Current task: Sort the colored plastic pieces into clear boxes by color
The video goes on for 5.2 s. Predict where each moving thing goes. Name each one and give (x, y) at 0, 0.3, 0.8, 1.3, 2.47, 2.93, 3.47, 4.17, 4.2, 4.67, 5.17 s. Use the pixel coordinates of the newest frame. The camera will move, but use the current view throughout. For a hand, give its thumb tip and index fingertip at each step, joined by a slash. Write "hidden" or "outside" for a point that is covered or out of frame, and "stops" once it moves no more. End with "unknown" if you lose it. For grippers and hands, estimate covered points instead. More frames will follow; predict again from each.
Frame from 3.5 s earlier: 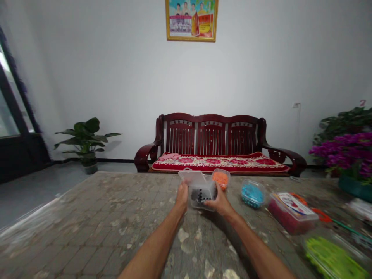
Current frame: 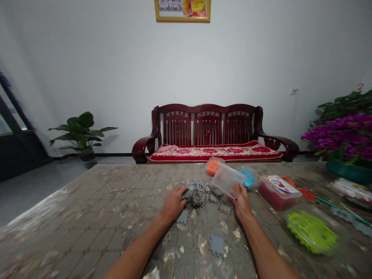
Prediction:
clear hinged plastic box: (228, 180) (228, 180) (229, 180) (229, 180) (223, 184) (215, 189) (210, 185) (261, 154) (263, 155) (265, 165) (260, 165)
gray plastic gear pieces: (196, 197) (189, 198) (186, 196) (184, 197) (176, 194) stops
left hand: (185, 200)/(190, 191) (175, 187)/(174, 188) (199, 214)/(199, 197) (203, 215)/(204, 202) (208, 187)/(207, 179) (207, 174)/(210, 182) (194, 178)/(200, 182) (196, 205)/(200, 198) stops
right hand: (237, 182)/(234, 181) (238, 182)/(233, 181) (237, 182)/(234, 182) (238, 183)/(234, 183) (231, 182)/(225, 185) (224, 183)/(218, 201) (212, 201)/(210, 203) (258, 163)/(255, 163) (260, 163)/(257, 163) (264, 170)/(264, 170) (253, 169)/(256, 169)

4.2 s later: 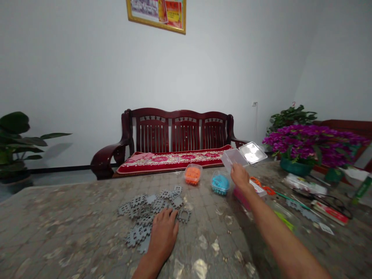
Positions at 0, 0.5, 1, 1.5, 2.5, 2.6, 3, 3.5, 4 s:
clear hinged plastic box: (236, 160) (237, 169) (234, 170) (235, 174) stops
clear clamshell container: (220, 184) (220, 184) (220, 184) (216, 181) (200, 213) (198, 217) (188, 216) (191, 206) (191, 205)
blue plastic gear pieces: (220, 184) (220, 184) (220, 184) (214, 180) (199, 214) (197, 218) (187, 217) (190, 205) (190, 205)
left hand: (172, 222)/(177, 212) (173, 222)/(179, 212) (173, 221)/(179, 211) (171, 221)/(178, 213) (175, 224)/(181, 219) (169, 220)/(175, 214) (170, 221)/(176, 205) (171, 213)/(173, 208) (172, 216)/(176, 211)
right hand: (234, 168)/(231, 168) (237, 174)/(237, 173) (228, 174)/(230, 173) (212, 187)/(215, 179) (212, 209)/(202, 196) (210, 208)/(198, 196) (197, 205)/(190, 197) (174, 222)/(173, 213) (177, 218)/(174, 217)

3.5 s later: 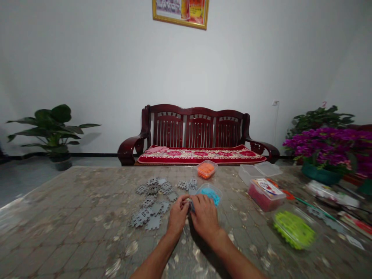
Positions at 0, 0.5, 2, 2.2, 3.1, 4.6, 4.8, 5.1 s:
gray plastic gear pieces: (155, 200) (155, 200) (155, 200) (155, 200) (155, 200) (142, 204) stops
clear clamshell container: (209, 197) (209, 196) (205, 201) (207, 202) (194, 191) (201, 201) (205, 201) (205, 201)
blue plastic gear pieces: (209, 196) (210, 196) (205, 201) (206, 202) (195, 191) (180, 203) (166, 201) (168, 200)
left hand: (189, 202)/(190, 197) (190, 204)/(193, 200) (196, 206)/(194, 192) (195, 206)/(192, 194) (188, 203)/(184, 191) (164, 200)/(169, 187) (180, 204)/(188, 192) (192, 211)/(199, 198)
right hand: (192, 209)/(190, 202) (194, 206)/(192, 205) (219, 188)/(215, 185) (224, 189)/(220, 186) (201, 190)/(208, 176) (212, 189)/(210, 192) (220, 192)/(218, 190) (226, 200)/(225, 201)

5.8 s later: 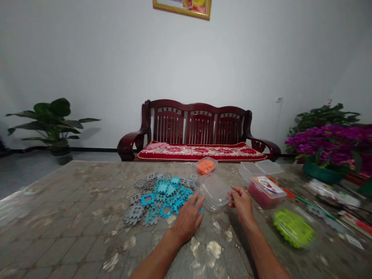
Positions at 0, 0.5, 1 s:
right hand: (232, 190)/(231, 187) (226, 192)/(223, 190) (222, 193)/(217, 192)

